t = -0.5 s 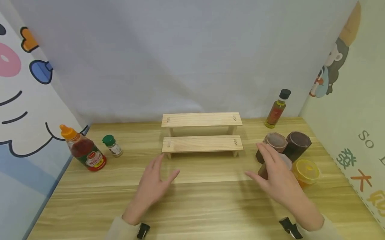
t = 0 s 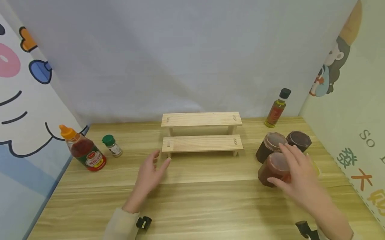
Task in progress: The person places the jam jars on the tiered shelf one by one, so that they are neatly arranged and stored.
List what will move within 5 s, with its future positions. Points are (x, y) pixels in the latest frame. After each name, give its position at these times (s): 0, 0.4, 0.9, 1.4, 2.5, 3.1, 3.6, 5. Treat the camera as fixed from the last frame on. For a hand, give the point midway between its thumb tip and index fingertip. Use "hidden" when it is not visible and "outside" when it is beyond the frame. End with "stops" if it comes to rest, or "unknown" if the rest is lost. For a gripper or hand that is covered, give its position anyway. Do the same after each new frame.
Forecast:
right hand: (266, 159) (285, 162) (294, 163) (298, 164) (298, 170) (293, 174) (290, 179) (289, 178)

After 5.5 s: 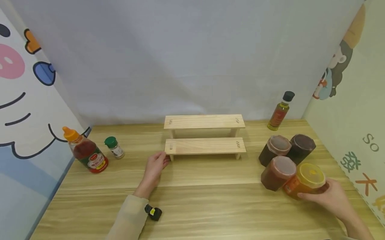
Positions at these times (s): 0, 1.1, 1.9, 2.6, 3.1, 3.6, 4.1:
yellow-orange jam jar: (304, 181) (327, 173) (317, 158) (276, 144) (250, 135) (228, 129) (209, 120)
right hand: (294, 183) (313, 172) (302, 159) (265, 146) (241, 138) (222, 131) (204, 123)

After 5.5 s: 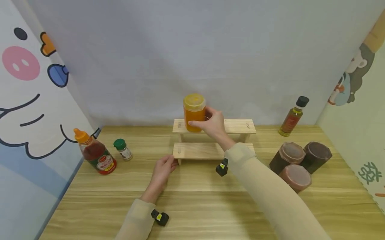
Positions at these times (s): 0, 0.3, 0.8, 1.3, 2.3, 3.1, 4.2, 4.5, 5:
right hand: (191, 116) (191, 117) (196, 117) (209, 122) (228, 145) (253, 155) (290, 164) (292, 167) (291, 172)

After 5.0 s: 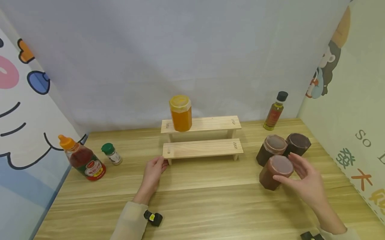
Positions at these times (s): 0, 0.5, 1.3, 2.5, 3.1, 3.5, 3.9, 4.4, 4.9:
red jam jar: (276, 173) (276, 173) (276, 173) (273, 172) (267, 164) (261, 158) (255, 147) (246, 134) (238, 124)
right hand: (275, 163) (269, 167) (266, 168) (264, 167) (259, 160) (253, 155) (247, 146) (238, 133) (229, 123)

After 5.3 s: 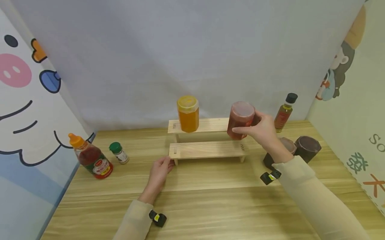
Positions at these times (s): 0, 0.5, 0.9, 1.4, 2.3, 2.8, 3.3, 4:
red jam jar: (241, 121) (234, 114) (231, 112) (228, 111) stops
right hand: (232, 120) (226, 114) (223, 111) (221, 110) (231, 115) (238, 121) (248, 127) (273, 130)

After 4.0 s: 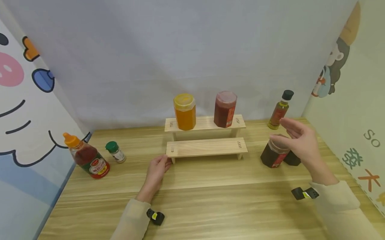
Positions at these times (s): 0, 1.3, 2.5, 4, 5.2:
dark purple jam jar: (297, 152) (297, 152) (300, 149) (302, 148) (318, 133)
right hand: (270, 127) (300, 137) (287, 147) (293, 147) (304, 133)

